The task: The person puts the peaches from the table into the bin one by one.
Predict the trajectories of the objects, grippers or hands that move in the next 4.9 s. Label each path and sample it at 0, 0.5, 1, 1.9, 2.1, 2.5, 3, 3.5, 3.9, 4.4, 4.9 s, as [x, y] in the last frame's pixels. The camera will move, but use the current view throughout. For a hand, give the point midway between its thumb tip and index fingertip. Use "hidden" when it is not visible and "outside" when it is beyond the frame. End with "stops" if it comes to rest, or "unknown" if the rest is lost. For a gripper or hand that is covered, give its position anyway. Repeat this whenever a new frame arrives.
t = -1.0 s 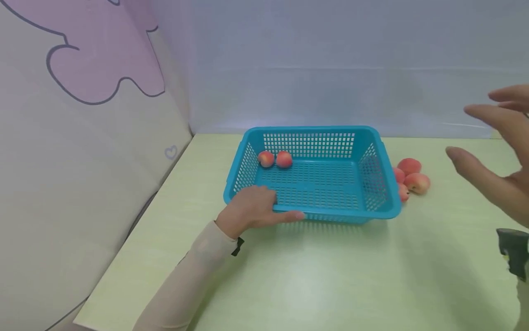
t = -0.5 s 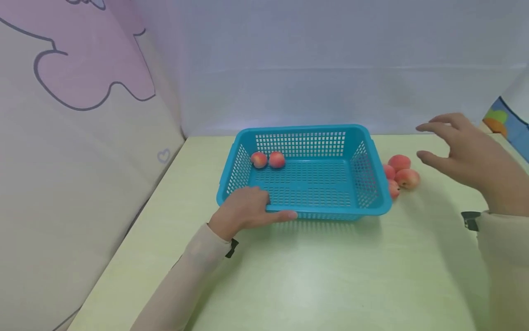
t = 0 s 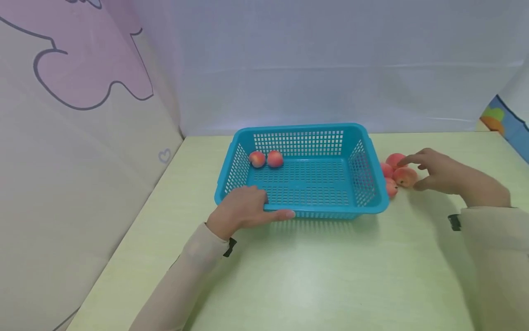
red and yellow peach: [405, 177] [405, 177] [432, 200] [420, 191] [420, 189] [413, 179] [415, 167] [415, 154] [411, 152] [400, 154] [362, 178]
right hand: [404, 177] [400, 180] [408, 192] [416, 194] [414, 193] [406, 182] [406, 167] [402, 157] [399, 150] [386, 154] [349, 176]

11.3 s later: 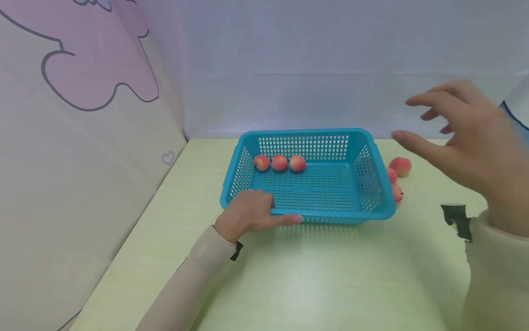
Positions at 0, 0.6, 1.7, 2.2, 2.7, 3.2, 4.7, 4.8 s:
red and yellow peach: [400, 166] [400, 166] [402, 167] [409, 169] [409, 169] [407, 175] [417, 156] [414, 155]
right hand: [400, 124] [425, 125] [397, 170] [404, 170] [403, 169] [401, 173] [407, 160] [406, 159]

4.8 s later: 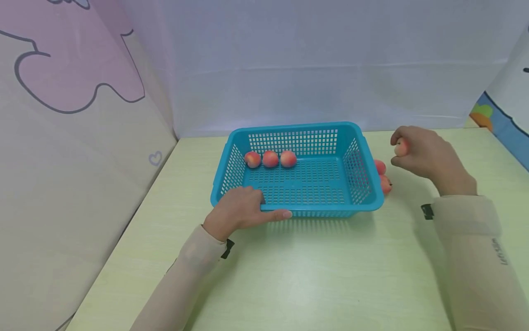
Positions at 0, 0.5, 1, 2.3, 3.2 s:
red and yellow peach: [401, 147] [397, 142] [390, 140] [370, 161] [290, 124]
right hand: [394, 151] [390, 145] [382, 142] [358, 155] [285, 127]

